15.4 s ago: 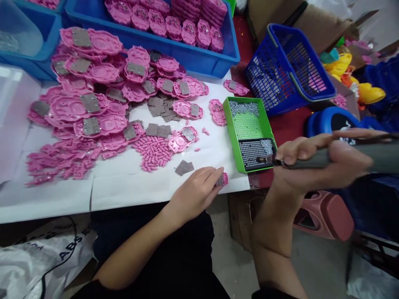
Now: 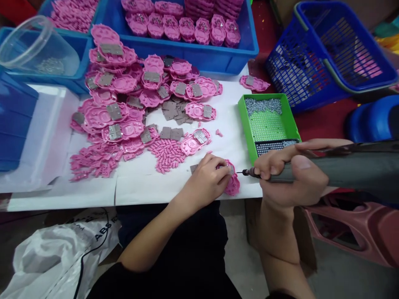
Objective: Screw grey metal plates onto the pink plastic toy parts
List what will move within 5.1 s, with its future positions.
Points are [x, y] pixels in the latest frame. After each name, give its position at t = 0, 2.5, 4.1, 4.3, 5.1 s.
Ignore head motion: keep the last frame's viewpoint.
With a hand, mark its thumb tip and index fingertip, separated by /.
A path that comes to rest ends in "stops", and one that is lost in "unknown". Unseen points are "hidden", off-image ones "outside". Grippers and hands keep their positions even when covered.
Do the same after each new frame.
dark grey electric screwdriver: [327, 169] outside [382, 193] [340, 190] [328, 196]
left hand: [231, 172]/[232, 174] [238, 184]/[235, 177] [233, 182]/[236, 176] [231, 181]/[234, 175] [233, 183]/[230, 182]
right hand: [294, 150]/[280, 174] outside/[366, 139] [362, 171]/[318, 162] [281, 172]/[277, 183] [298, 182]/[294, 177]

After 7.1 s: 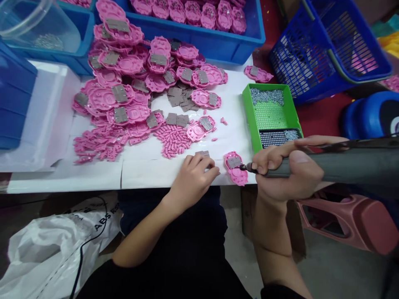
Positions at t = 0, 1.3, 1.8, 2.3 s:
dark grey electric screwdriver: [324, 166] [316, 162] [323, 153] [361, 160]
left hand: [215, 171]/[216, 172] [240, 176]/[234, 162] [242, 177]/[233, 161] [248, 173]/[233, 160]
right hand: [305, 149]/[283, 160] [270, 147]/[262, 167] [267, 146]/[279, 139] [349, 149]/[346, 134]

